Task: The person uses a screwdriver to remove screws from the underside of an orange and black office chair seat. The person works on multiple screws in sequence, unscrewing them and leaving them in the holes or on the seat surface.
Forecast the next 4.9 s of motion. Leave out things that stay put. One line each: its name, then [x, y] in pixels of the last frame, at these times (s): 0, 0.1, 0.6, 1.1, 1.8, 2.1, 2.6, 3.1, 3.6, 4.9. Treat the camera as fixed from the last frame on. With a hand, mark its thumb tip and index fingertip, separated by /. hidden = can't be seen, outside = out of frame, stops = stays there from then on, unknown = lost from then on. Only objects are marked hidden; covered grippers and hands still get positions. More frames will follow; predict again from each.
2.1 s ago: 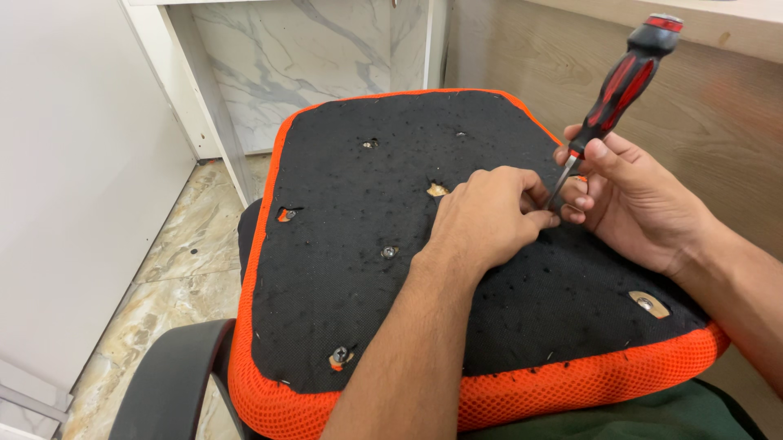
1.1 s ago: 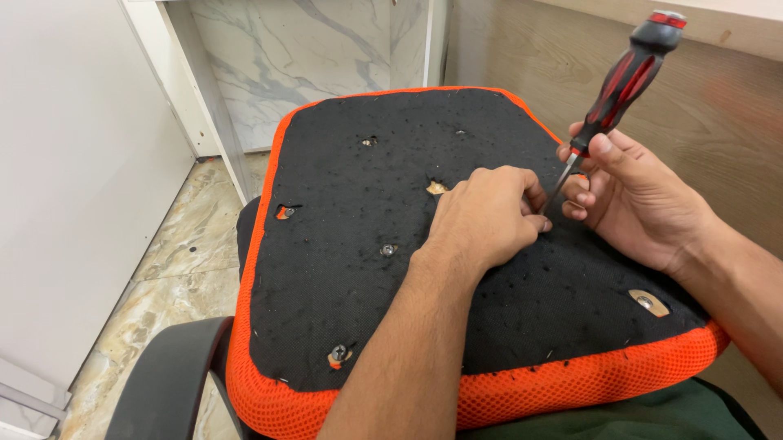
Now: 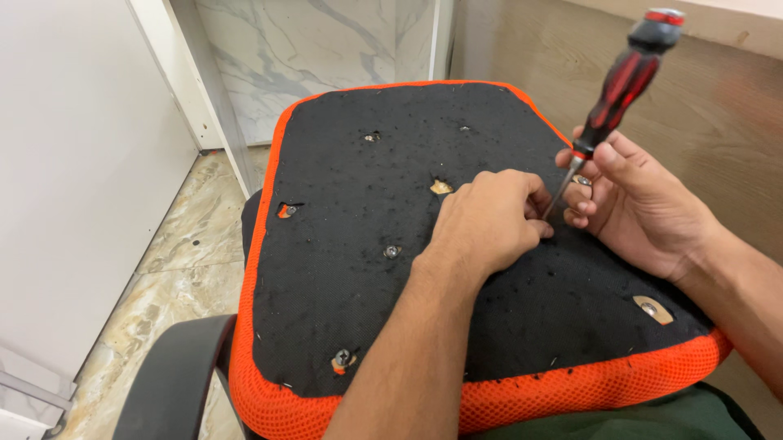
red and black screwdriver: [611, 105] [617, 112] [617, 111] [626, 109] [616, 105] [608, 108] [623, 112] [631, 114] [621, 111] [603, 108]
right hand: [604, 145]/[581, 147] [606, 151]/[583, 148] [613, 147]/[584, 156] [611, 141]/[578, 141] [611, 139]/[584, 141] [606, 143]/[588, 154] [607, 148]/[584, 141] [612, 152]/[587, 144] [611, 147]/[589, 161] [602, 146]/[573, 155]

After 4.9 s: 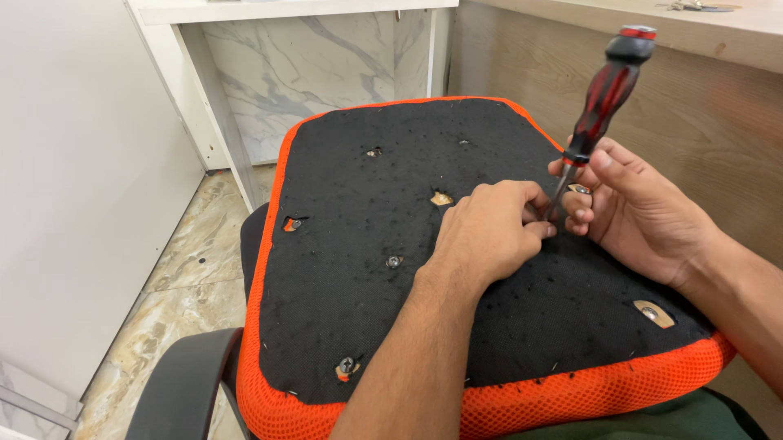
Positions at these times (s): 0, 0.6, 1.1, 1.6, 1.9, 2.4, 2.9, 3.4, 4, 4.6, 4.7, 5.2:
red and black screwdriver: [595, 116] [609, 117] [605, 117] [615, 117] [593, 117] [595, 115] [596, 114] [600, 110] [629, 116] [622, 113] [617, 112] [610, 113]
left hand: [550, 234]/[546, 220] [553, 238]/[542, 223] [555, 236]/[545, 225] [554, 237]/[540, 227] [548, 240]/[541, 223] [544, 242]/[542, 220] [543, 244]/[544, 220] [541, 240]/[545, 217] [536, 242]/[548, 218] [541, 244]/[543, 222] stops
right hand: [596, 152]/[568, 162] [602, 151]/[577, 152] [601, 149]/[577, 161] [602, 152]/[578, 150] [603, 148]/[584, 159] [608, 145]/[579, 158] [605, 143]/[591, 158] [604, 144]/[582, 150] [607, 151]/[590, 147] [607, 148]/[592, 150] [606, 145]/[589, 151] [606, 150]/[587, 157]

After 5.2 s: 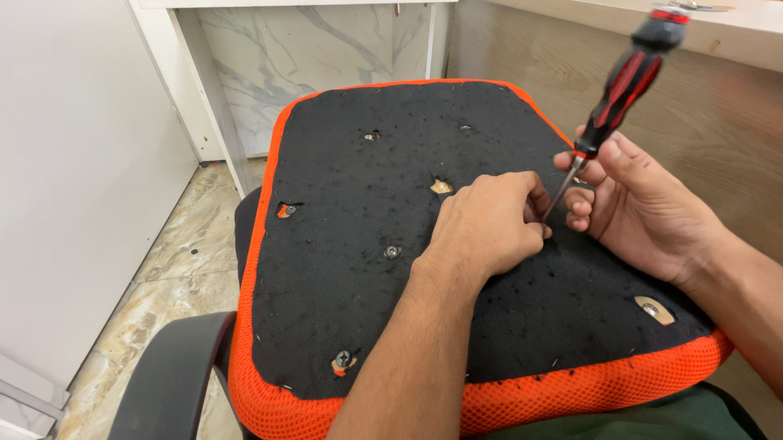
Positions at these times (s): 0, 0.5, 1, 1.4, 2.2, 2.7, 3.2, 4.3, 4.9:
red and black screwdriver: [613, 103] [603, 107] [591, 109] [595, 110] [608, 110] [603, 114] [610, 111] [594, 108] [591, 107]
right hand: [609, 141]/[589, 148] [605, 142]/[581, 142] [603, 147]/[574, 154] [596, 142]/[575, 149] [598, 149]/[573, 141] [597, 150]/[573, 149] [599, 150]/[578, 145] [599, 146]/[578, 155] [600, 141]/[592, 155]

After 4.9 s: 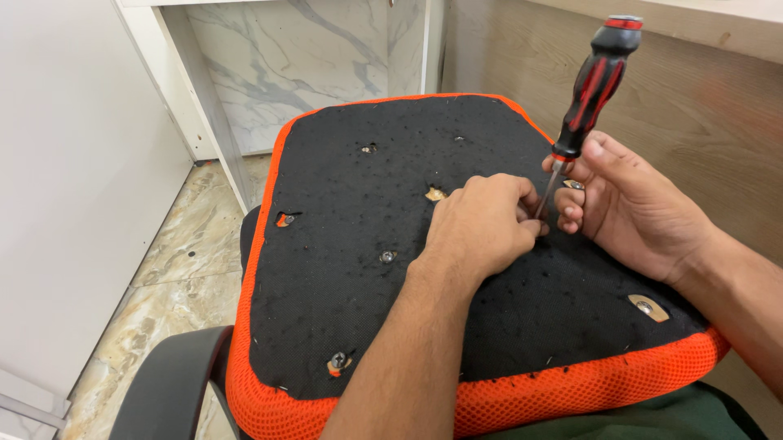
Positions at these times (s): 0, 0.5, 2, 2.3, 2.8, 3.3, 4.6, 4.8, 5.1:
red and black screwdriver: [584, 108] [583, 107] [585, 106] [600, 108] [602, 109] [602, 109] [612, 112] [613, 112] [631, 126]
left hand: [540, 230]/[533, 220] [535, 231]/[536, 217] [535, 234]/[535, 219] [538, 233]/[535, 223] [538, 235]/[535, 219] [538, 236]/[536, 217] [537, 240]/[535, 219] [518, 238]/[536, 211] [521, 229]/[541, 217]
right hand: [592, 141]/[585, 155] [591, 143]/[580, 158] [595, 142]/[581, 153] [594, 150]/[570, 144] [591, 146]/[568, 141] [591, 151]/[568, 143] [591, 156]/[573, 140] [596, 146]/[582, 137] [602, 145]/[621, 125]

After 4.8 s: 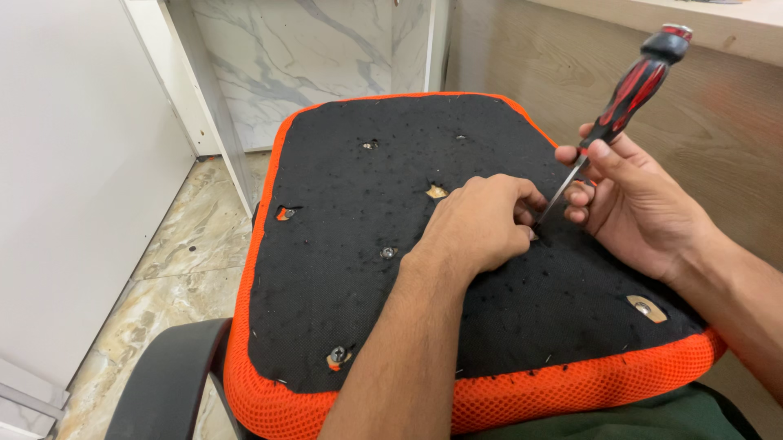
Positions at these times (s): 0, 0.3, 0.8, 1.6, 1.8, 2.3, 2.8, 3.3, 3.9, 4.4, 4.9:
red and black screwdriver: [618, 112] [635, 127] [614, 115] [717, 130] [718, 132] [715, 130] [696, 109] [675, 102] [657, 90] [657, 88] [648, 83]
left hand: [521, 236]/[538, 210] [523, 228]/[543, 217] [526, 233]/[540, 224] [573, 206]/[578, 187] [564, 208]/[571, 195] [577, 219]/[581, 198] [585, 208]/[581, 178] [591, 212]/[578, 184] [589, 209]/[578, 172] [594, 215]/[583, 198] [594, 214]/[580, 201]
right hand: [600, 146]/[586, 138] [605, 145]/[625, 126] [578, 162]/[614, 105] [667, 119]/[646, 139] [682, 116]/[654, 136] [684, 110]/[653, 131] [659, 99]/[630, 122] [632, 102]/[625, 111] [622, 112]/[632, 113] [630, 109]/[631, 107] [634, 105]/[623, 109]

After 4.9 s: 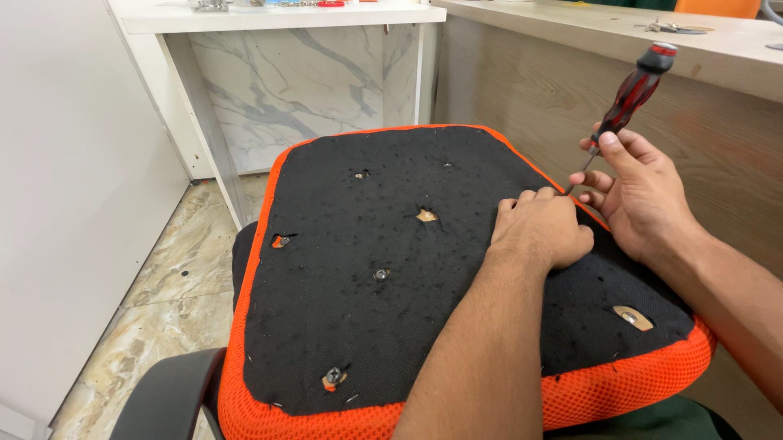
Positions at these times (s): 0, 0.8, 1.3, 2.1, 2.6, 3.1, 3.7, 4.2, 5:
left hand: [578, 235]/[565, 223] [583, 234]/[562, 220] [587, 237]/[564, 221] [588, 240]/[568, 225] [592, 240]/[567, 225] stops
right hand: [609, 133]/[599, 136] [605, 137]/[616, 137] [606, 138]/[614, 134] [610, 138]/[612, 134] [613, 140]/[622, 133] [613, 135]/[623, 132] [602, 137]/[618, 136] [599, 142]/[611, 140] [619, 141]/[634, 135]

